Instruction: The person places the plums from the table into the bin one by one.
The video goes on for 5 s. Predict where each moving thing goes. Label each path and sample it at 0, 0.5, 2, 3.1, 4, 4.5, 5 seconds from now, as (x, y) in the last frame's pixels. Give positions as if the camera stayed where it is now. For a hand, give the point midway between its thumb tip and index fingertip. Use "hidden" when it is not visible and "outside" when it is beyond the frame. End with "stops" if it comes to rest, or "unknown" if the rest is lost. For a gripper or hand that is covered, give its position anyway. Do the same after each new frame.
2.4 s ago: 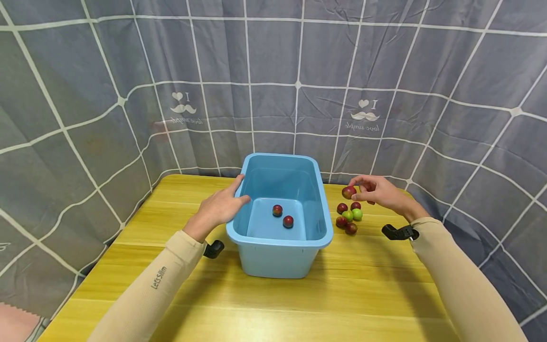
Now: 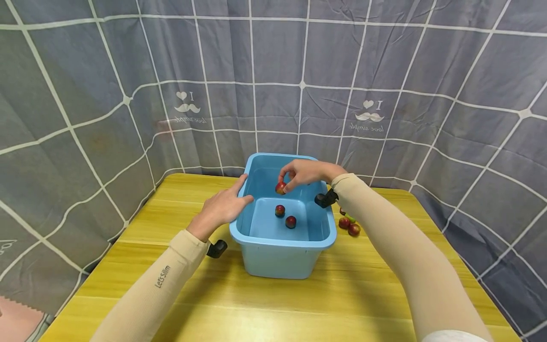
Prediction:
red plum: (280, 188) (289, 231) stops
right hand: (279, 189) (285, 186) (348, 179) (364, 202) (361, 212) stops

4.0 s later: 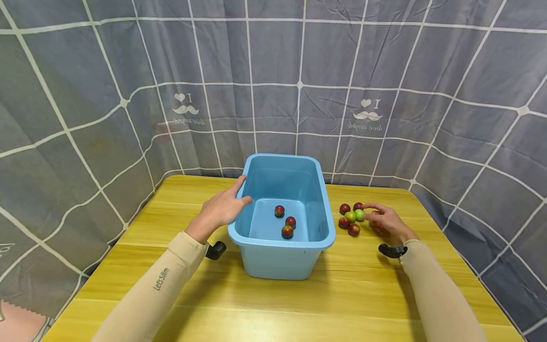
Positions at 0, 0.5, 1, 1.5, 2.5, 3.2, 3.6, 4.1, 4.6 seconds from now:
green plum: (359, 215) (359, 215) (360, 217) (361, 217) (361, 209) (357, 196) (352, 188) (345, 181) (332, 175)
right hand: (360, 212) (358, 213) (358, 215) (359, 215) (360, 208) (356, 194) (352, 187) (344, 179) (331, 172)

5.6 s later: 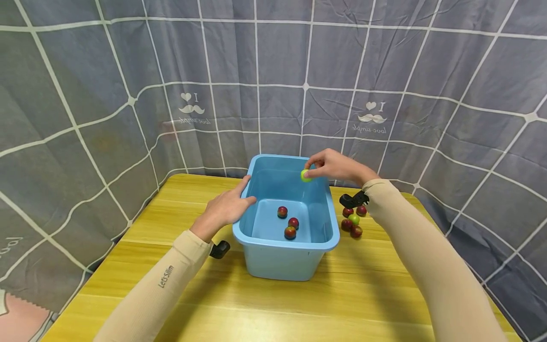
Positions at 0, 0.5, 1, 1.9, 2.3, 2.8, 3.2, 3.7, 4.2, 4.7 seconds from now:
green plum: (306, 176) (295, 180) (289, 184) (275, 225) stops
right hand: (301, 174) (289, 180) (283, 184) (306, 178) (326, 177) (341, 181) (349, 185) (355, 193) (358, 200) (360, 205)

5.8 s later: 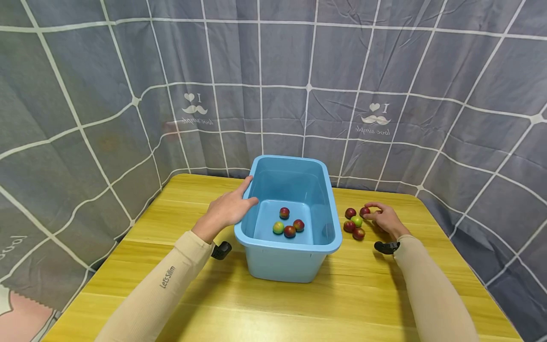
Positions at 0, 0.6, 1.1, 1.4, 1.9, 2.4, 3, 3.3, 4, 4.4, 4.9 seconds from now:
red plum: (364, 212) (364, 212) (365, 212) (366, 211) (367, 207) (363, 199) (358, 186) (356, 180) (343, 169) (331, 167) (313, 167)
right hand: (362, 211) (362, 211) (362, 210) (363, 210) (364, 206) (362, 197) (357, 184) (355, 179) (342, 167) (329, 165) (310, 167)

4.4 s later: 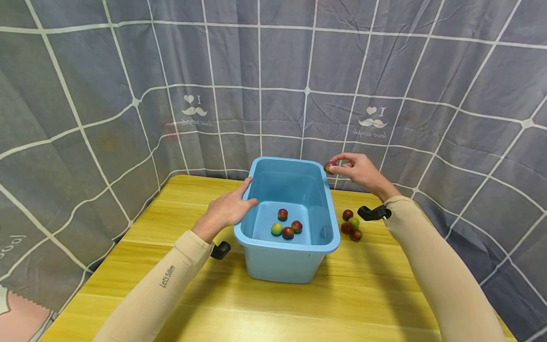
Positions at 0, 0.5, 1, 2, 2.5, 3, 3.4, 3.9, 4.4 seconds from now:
red plum: (330, 168) (312, 168) (302, 171) (302, 203) stops
right hand: (327, 167) (309, 169) (296, 171) (295, 177) (307, 171) (333, 173) (347, 181) (358, 196) (362, 210)

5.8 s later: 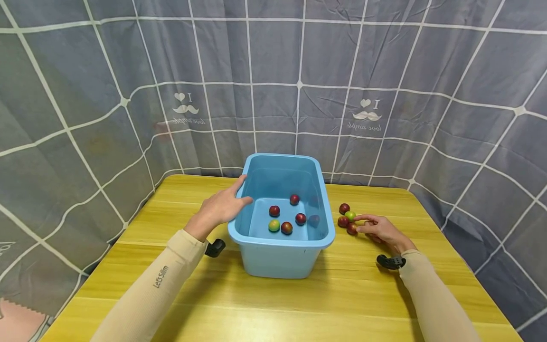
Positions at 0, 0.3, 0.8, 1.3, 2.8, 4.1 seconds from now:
red plum: (352, 229) (352, 229) (352, 228) (354, 223) (342, 176) (299, 160)
right hand: (353, 225) (352, 226) (352, 225) (355, 222) (344, 176) (299, 158)

